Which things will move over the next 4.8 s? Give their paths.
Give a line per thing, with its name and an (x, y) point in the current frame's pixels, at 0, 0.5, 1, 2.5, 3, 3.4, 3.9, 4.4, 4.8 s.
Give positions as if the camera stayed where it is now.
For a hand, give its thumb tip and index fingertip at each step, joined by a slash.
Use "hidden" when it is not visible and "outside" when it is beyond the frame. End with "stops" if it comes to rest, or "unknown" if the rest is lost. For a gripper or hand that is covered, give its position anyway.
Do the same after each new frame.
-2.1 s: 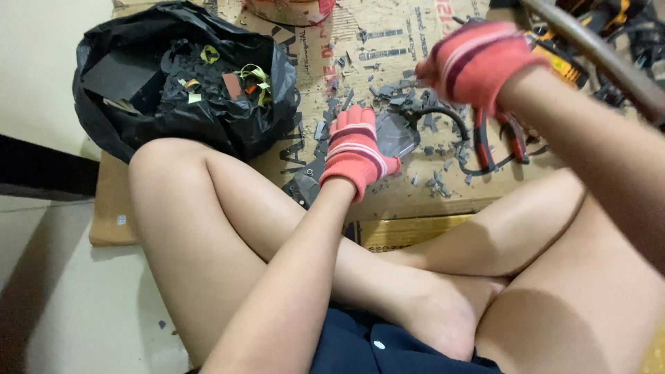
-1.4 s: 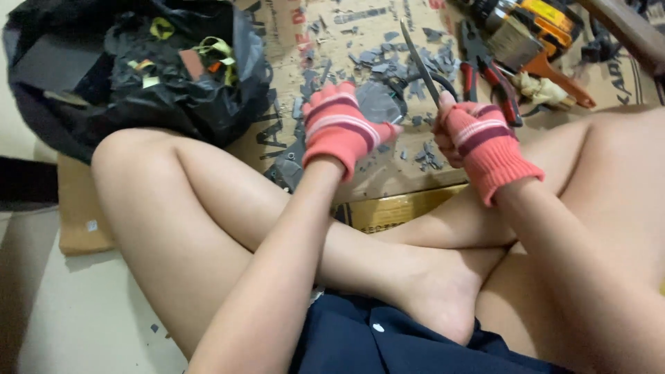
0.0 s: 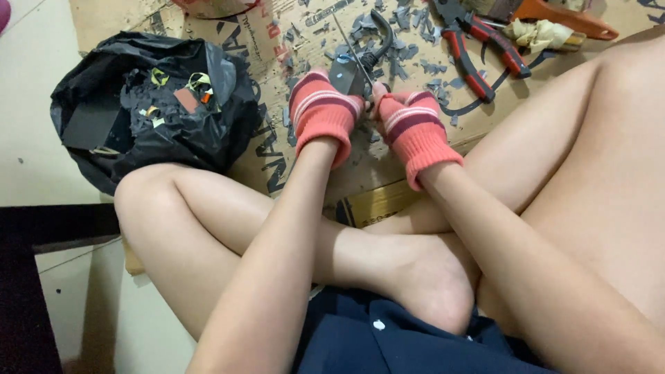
grey power adapter with cracked casing: (343, 88) (336, 93) (325, 104) (334, 114) (333, 117) (336, 110) (330, 116) (327, 115) (275, 149)
yellow-handled knife: (369, 81) (359, 89) (341, 76) (352, 33) (359, 19) outside (369, 53) (375, 59) (406, 49)
short black cable: (386, 36) (371, 33) (361, 33) (329, 70) (335, 69) (333, 36) (329, 55) (326, 71) (326, 43)
left hand: (330, 100)/(298, 85) (336, 102)/(314, 87) (344, 116)/(318, 95) (339, 112)/(311, 98) (340, 112)/(313, 96) (341, 111)/(316, 95) (339, 111)/(313, 91) (341, 104)/(317, 95) (318, 76)/(293, 49)
right hand: (377, 97)/(377, 105) (369, 104)/(369, 114) (350, 89)/(352, 100) (350, 67)/(347, 58) (342, 50)/(364, 52) (427, 20)/(435, 11) (362, 72)/(366, 67) (358, 70)/(367, 72) (374, 67)/(374, 63)

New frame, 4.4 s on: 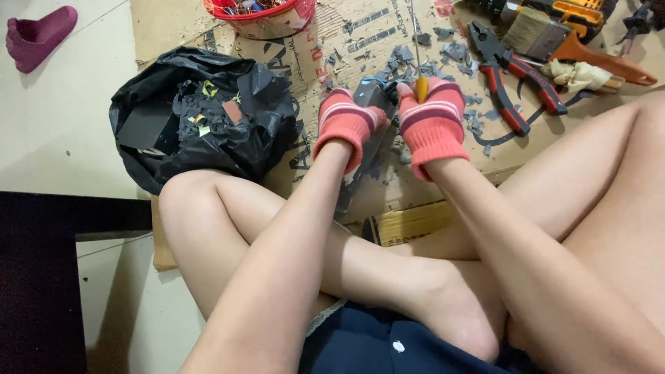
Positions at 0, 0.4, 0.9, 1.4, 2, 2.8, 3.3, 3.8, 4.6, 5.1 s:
grey power adapter with cracked casing: (368, 130) (313, 158) (314, 126) (351, 113) (339, 108) (325, 110) (327, 110) stops
yellow-handled knife: (420, 79) (456, 72) (463, 72) (419, 90) (370, 74) (357, 81) (375, 89) (365, 90) (367, 80) (387, 65)
short black cable: (393, 88) (379, 66) (363, 38) (338, 72) (327, 66) (311, 70) (316, 69) stops
left hand: (383, 120)/(359, 110) (363, 91)/(342, 64) (354, 53)/(354, 57) (281, 58)/(298, 72) (268, 54)/(282, 85) (254, 54)/(269, 94) (256, 50)/(270, 88) (261, 59)/(274, 95) (258, 59)/(273, 94) (259, 62)/(277, 91)
right hand: (401, 89)/(409, 91) (423, 87)/(423, 83) (433, 81)/(442, 83) (414, 97)/(405, 104) (379, 71)/(378, 95) (372, 89)/(373, 109) (391, 99)/(396, 113) (385, 104)/(381, 104) (393, 91)/(396, 92) (378, 71)/(374, 86)

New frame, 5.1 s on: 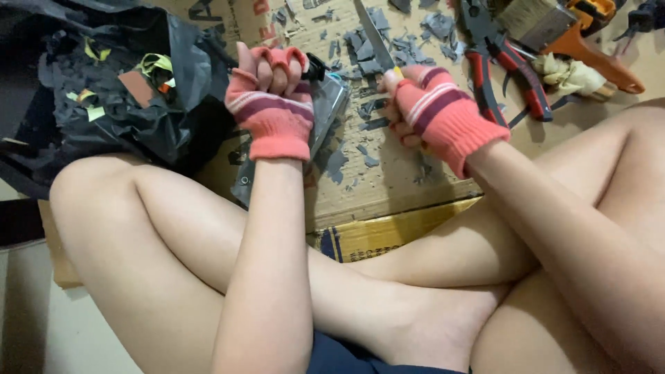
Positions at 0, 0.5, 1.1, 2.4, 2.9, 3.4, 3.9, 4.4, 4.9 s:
grey power adapter with cracked casing: (320, 123) (345, 77) (312, 121) (297, 153) (316, 153) (344, 89) (364, 89) (358, 100) (363, 103)
yellow-handled knife: (393, 71) (362, 106) (349, 87) (323, 113) (287, 91) (329, 73) (416, 91) (429, 116) (429, 116)
short black cable: (310, 68) (310, 37) (196, 174) hidden hidden hidden hidden hidden hidden
left hand: (230, 45)/(254, 87) (166, 8)/(222, 77) (62, 77)/(80, 51) (287, 196)/(284, 218) (241, 130)/(250, 150) (301, 144)/(306, 141) (318, 168)/(321, 163) (317, 177)/(307, 171) (333, 171)/(337, 179)
right hand: (382, 76)/(374, 93) (324, 145)/(324, 105) (305, 159)/(333, 108) (332, 174)/(320, 129) (305, 149)/(315, 114) (355, 107)/(359, 79) (414, 134)/(436, 96) (334, 192)/(326, 178) (385, 121)/(394, 98)

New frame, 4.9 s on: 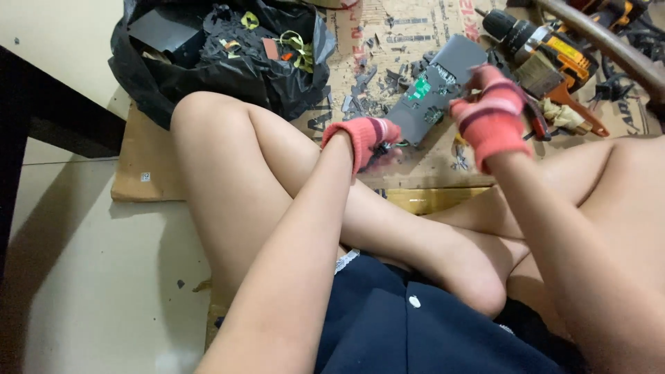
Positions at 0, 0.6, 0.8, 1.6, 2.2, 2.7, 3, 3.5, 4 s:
grey power adapter with cracked casing: (436, 90) (429, 85) (429, 87) (433, 94) (453, 90) (464, 80) (452, 79) (436, 73) (424, 72)
red and black pliers: (523, 102) (523, 102) (523, 102) (523, 102) (539, 92) (597, 81) (584, 73) (478, 87) (370, 112)
left hand: (398, 143)/(396, 153) (404, 132)/(384, 148) (405, 135)/(380, 144) (399, 154)/(387, 152) (416, 143)/(416, 153) (403, 124)/(406, 125) (391, 138)/(389, 130) (384, 113)/(381, 105) (402, 100)/(409, 110)
right hand: (451, 105)/(459, 92) (388, 99)/(466, 82) (390, 99)/(463, 80) (474, 117)/(476, 114) (513, 122)/(542, 121) (549, 104)/(570, 92) (514, 98)/(507, 92) (474, 136)/(445, 121) (407, 158)/(407, 141)

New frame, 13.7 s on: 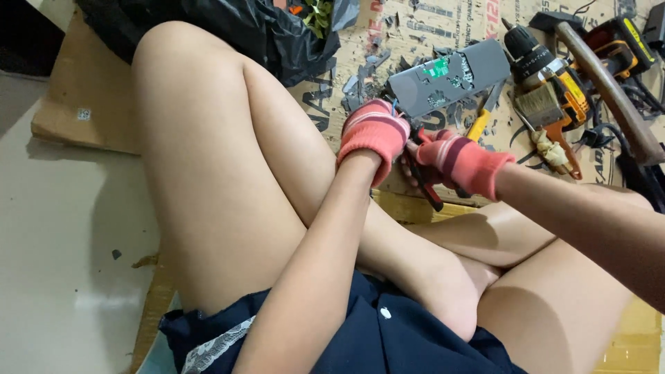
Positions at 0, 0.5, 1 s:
red and black pliers: (421, 156) (424, 133) (505, 132)
right hand: (415, 154)/(404, 145) (425, 141)/(418, 133) (525, 133)/(526, 124)

